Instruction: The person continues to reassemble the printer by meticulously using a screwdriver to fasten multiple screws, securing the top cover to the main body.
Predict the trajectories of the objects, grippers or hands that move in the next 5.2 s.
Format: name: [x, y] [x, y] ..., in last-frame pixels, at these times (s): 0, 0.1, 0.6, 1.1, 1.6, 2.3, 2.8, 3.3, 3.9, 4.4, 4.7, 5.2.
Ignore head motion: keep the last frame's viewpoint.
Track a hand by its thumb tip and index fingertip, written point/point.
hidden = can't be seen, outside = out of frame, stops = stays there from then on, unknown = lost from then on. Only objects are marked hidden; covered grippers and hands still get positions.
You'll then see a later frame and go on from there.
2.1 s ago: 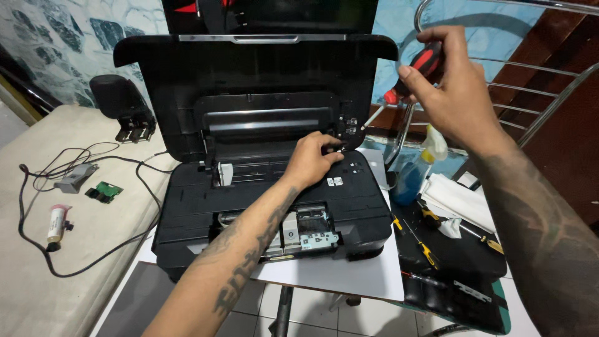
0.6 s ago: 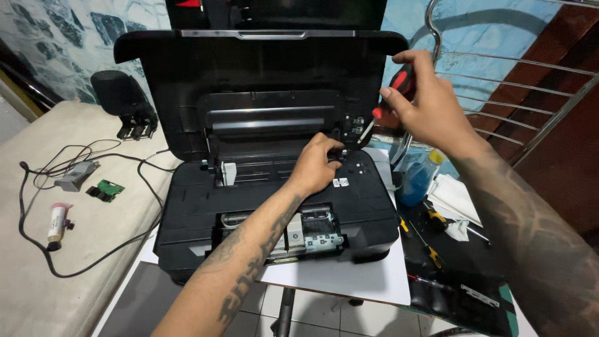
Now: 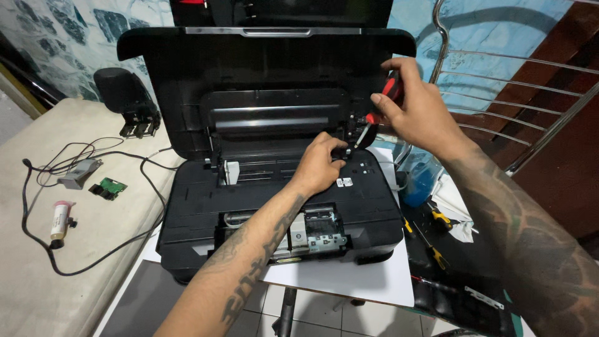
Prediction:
red and black screwdriver: [377, 110] [377, 110] [374, 111] [360, 118] [361, 112] [363, 110] [367, 115] [370, 114] [363, 113] [366, 115] [367, 114] [360, 115]
left hand: [344, 163]/[347, 146] [343, 163]/[347, 146] [343, 161]/[347, 146] [344, 162]/[343, 147] [344, 159]/[345, 148] [331, 146]/[333, 137] [236, 162]/[236, 153] [232, 165]/[232, 161] [233, 170]/[233, 165] stops
right hand: [375, 98]/[386, 68] [376, 98]/[384, 68] [371, 101]/[381, 69] [351, 107]/[362, 87] [357, 99]/[370, 88] [351, 98]/[371, 83] [354, 96]/[389, 85] [365, 105]/[376, 70] [364, 102]/[368, 74] [351, 83]/[389, 76] [354, 96]/[393, 83] [354, 104]/[363, 69]

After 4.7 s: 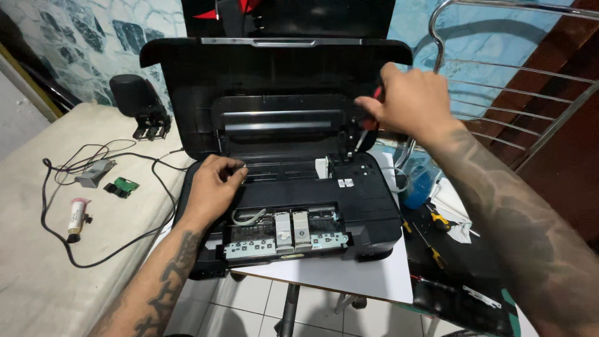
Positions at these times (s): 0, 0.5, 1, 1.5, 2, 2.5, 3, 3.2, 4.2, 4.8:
red and black screwdriver: [370, 118] [363, 119] [363, 120] [357, 118] [363, 125] [366, 117] [366, 123] [368, 123] [420, 114] [434, 117]
left hand: [245, 171]/[243, 168] [244, 174]/[243, 166] [244, 175]/[242, 166] [246, 172]/[245, 168] [247, 173]/[245, 169] [247, 174]/[246, 170] [247, 174]/[246, 170] [248, 173]/[245, 170] [314, 177]/[312, 159] [354, 165]/[349, 155]
right hand: [358, 101]/[394, 89] [358, 108]/[366, 77] [352, 103]/[382, 94] [356, 109]/[359, 73] [345, 98]/[379, 98] [365, 107]/[375, 89] [343, 95]/[381, 96] [349, 105]/[392, 99] [427, 98]/[443, 89] [446, 97]/[461, 96]

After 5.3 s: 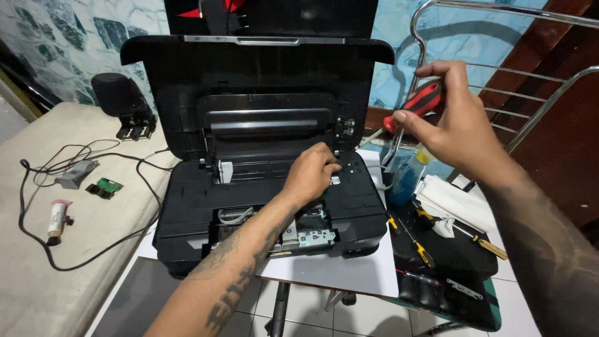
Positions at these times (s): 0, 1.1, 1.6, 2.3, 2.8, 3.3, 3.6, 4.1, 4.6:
red and black screwdriver: [401, 115] [368, 117] [361, 119] [350, 123] [350, 121] [355, 109] [347, 123] [354, 121] [366, 120]
left hand: [339, 166]/[334, 170] [254, 175]/[250, 161] [255, 176]/[247, 161] [254, 177]/[247, 164] [316, 157]/[307, 136] [354, 128]/[350, 118] [357, 139]/[349, 133] [344, 153]/[343, 154] [344, 160]/[337, 157]
right hand: [397, 117]/[423, 74] [362, 113]/[375, 88] [356, 118]/[365, 87] [336, 115]/[370, 101] [324, 111]/[366, 85] [336, 102]/[359, 90] [323, 101]/[365, 93] [336, 117]/[362, 97] [360, 105]/[378, 92]

